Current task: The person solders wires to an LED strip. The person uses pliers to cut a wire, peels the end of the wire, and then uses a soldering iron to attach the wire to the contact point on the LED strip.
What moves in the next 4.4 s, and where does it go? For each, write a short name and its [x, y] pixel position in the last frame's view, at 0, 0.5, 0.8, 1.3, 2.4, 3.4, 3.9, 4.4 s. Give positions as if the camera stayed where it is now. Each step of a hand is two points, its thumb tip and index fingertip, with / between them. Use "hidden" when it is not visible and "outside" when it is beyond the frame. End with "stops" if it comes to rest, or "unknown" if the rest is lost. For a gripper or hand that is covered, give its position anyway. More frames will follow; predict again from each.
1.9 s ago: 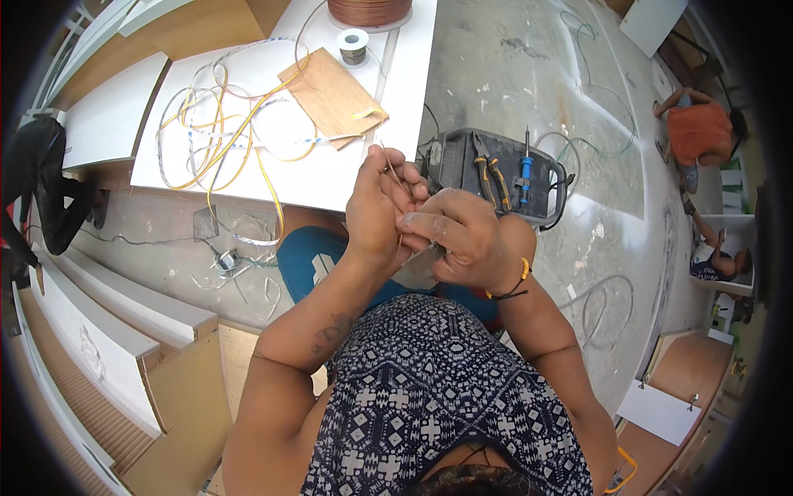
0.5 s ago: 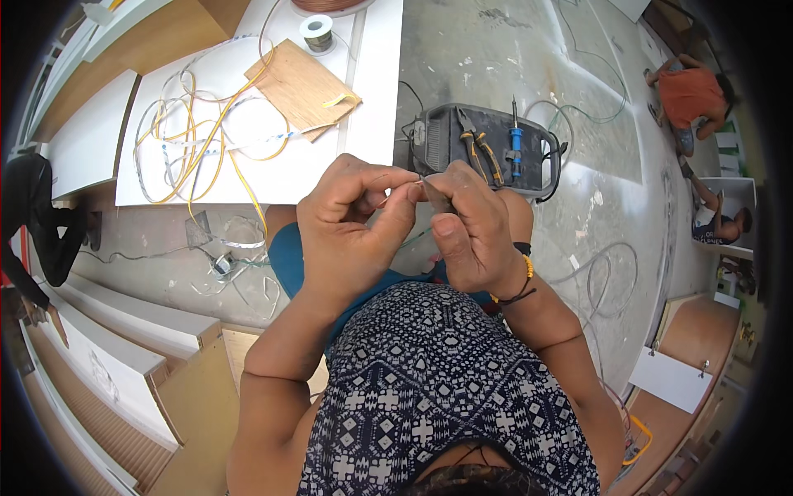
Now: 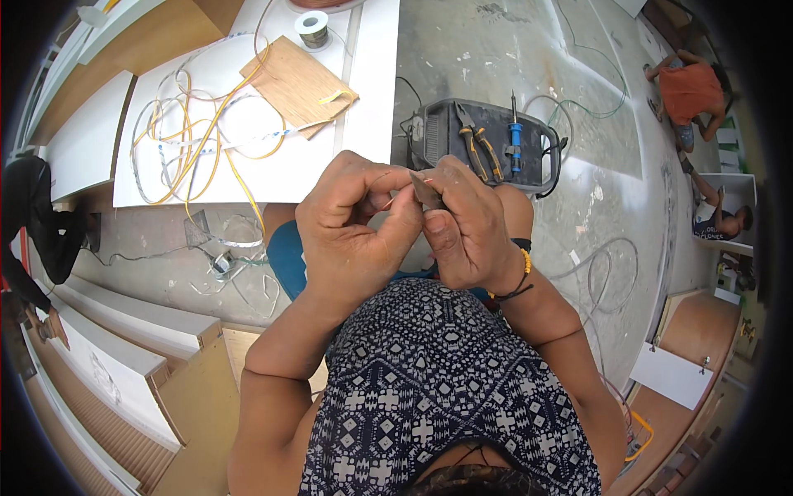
short copper wire piece: [392, 198] [392, 198] [384, 200] [381, 206] [403, 188] [395, 157] [396, 171] [392, 181]
small knife blade: [426, 193] [426, 193] [421, 193] [411, 198] [431, 192] [545, 145] [535, 152] hidden
left hand: [412, 194]/[410, 181] [410, 195]/[411, 182] [406, 199]/[410, 187] [399, 201]/[404, 198] [402, 195]/[401, 199] [386, 173]/[396, 171] [386, 187]/[395, 165] [385, 196]/[391, 165]
right hand: [421, 219]/[412, 179] [420, 221]/[410, 180] [418, 223]/[416, 163] [410, 232]/[407, 166] [421, 194]/[423, 175] [538, 161]/[549, 156] [536, 165]/[541, 155] [471, 155]/[469, 127]

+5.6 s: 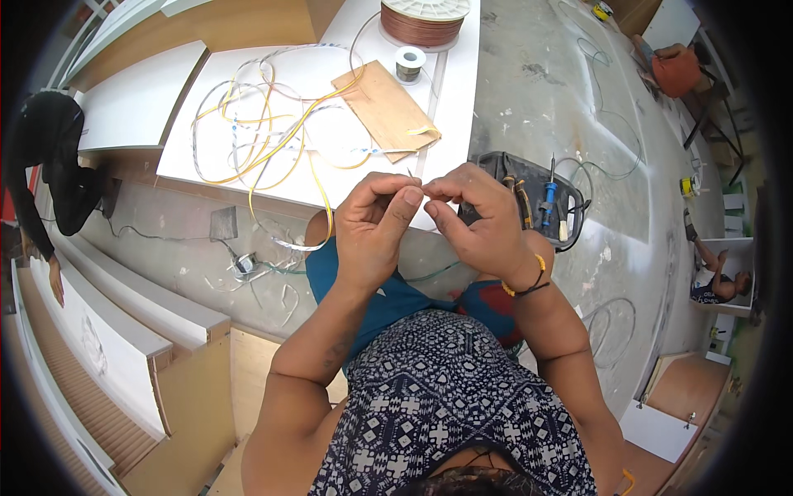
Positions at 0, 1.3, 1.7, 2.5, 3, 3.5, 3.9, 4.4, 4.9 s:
short copper wire piece: [424, 190] [416, 192] [412, 196] [391, 110] [384, 115] [383, 118] [388, 121] [422, 102] [427, 101]
short copper wire piece: hidden hidden hidden hidden hidden hidden hidden [281, 114] [261, 118]
left hand: [411, 193]/[409, 183] [408, 200]/[400, 190] [399, 198]/[396, 191] [358, 217]/[353, 209] [350, 208]/[346, 200] [350, 208]/[346, 201] [344, 204]/[338, 195] [276, 127]/[269, 118] [264, 139]/[261, 129]
right hand: [430, 208]/[431, 194] [437, 202]/[434, 190] [425, 209]/[420, 196] [399, 111]/[398, 107] [401, 116]/[395, 111] [397, 116]/[394, 115] [403, 121]/[397, 116] [450, 116]/[441, 105] [564, 201]/[565, 193]

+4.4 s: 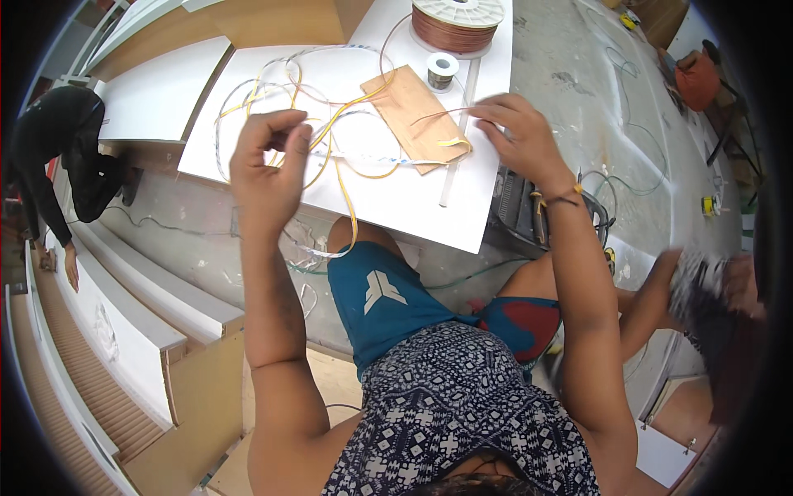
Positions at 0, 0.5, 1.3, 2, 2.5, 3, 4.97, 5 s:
short copper wire piece: [310, 119] [285, 122] [337, 102] stops
small solder spool: [441, 71] [441, 71] [415, 62] [391, 56] hidden hidden hidden hidden
blue-handled soldering iron: [577, 211] [577, 211] [577, 211] [572, 202] [591, 200] [501, 198] [482, 165] [482, 166]
left hand: [304, 132]/[296, 121] [291, 142]/[288, 131] [446, 81]/[447, 78] [416, 36]/[413, 30] [394, 143]/[388, 140] [404, 150]/[395, 151] [410, 153]/[399, 157] [410, 153]/[399, 158]
right hand: [484, 127]/[476, 115] [591, 220]/[592, 212] [578, 261]/[582, 251] [567, 210]/[577, 210] [580, 206]/[584, 208] [507, 239]/[516, 222] [511, 227]/[516, 191] [511, 227]/[515, 191]

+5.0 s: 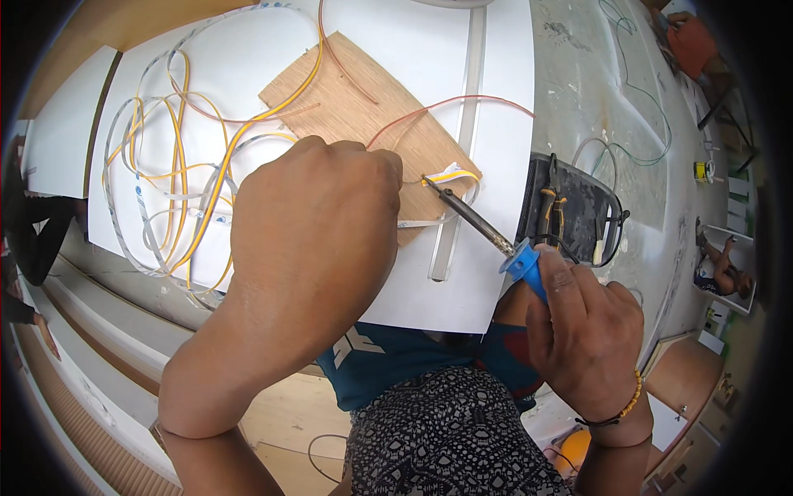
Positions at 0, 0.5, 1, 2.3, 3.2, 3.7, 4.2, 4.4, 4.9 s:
left hand: [375, 191]/[357, 205] [375, 189]/[357, 204] [378, 190]/[358, 202] [385, 191]/[365, 203] [392, 187]/[369, 202] [391, 184]/[370, 199] stops

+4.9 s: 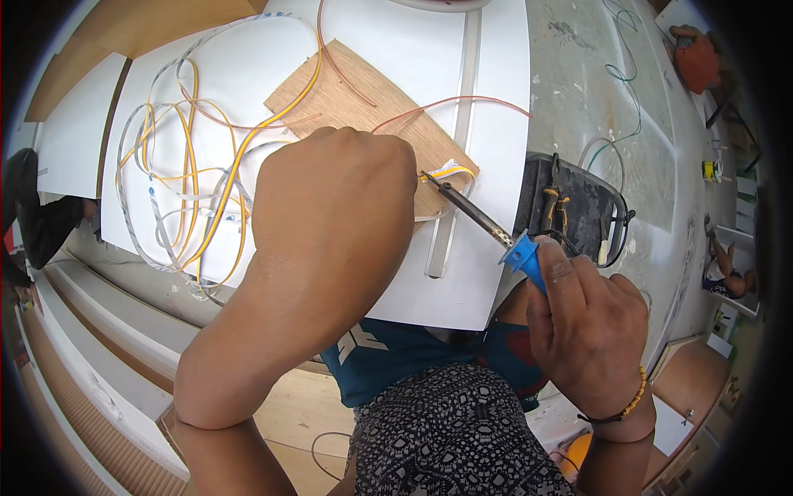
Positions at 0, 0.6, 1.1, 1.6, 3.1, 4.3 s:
blue-handled soldering iron: [518, 249] [517, 251] [591, 235] [665, 196] [519, 247] [521, 249]
right hand: [538, 294]/[549, 244] [538, 293]/[547, 245] [594, 284]/[616, 234] [661, 213]/[657, 210] [537, 284]/[546, 243] [542, 289]/[548, 242]

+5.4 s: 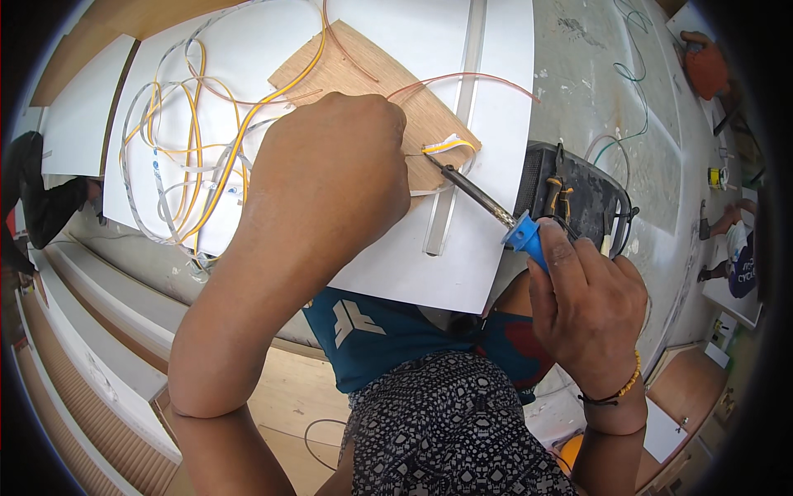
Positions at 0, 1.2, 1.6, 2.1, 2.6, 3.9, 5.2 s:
blue-handled soldering iron: [520, 229] [529, 215] stops
right hand: [540, 271]/[548, 226] [556, 246]/[558, 200] [559, 242]/[557, 193] [562, 243]/[561, 194] [559, 244]/[557, 194] stops

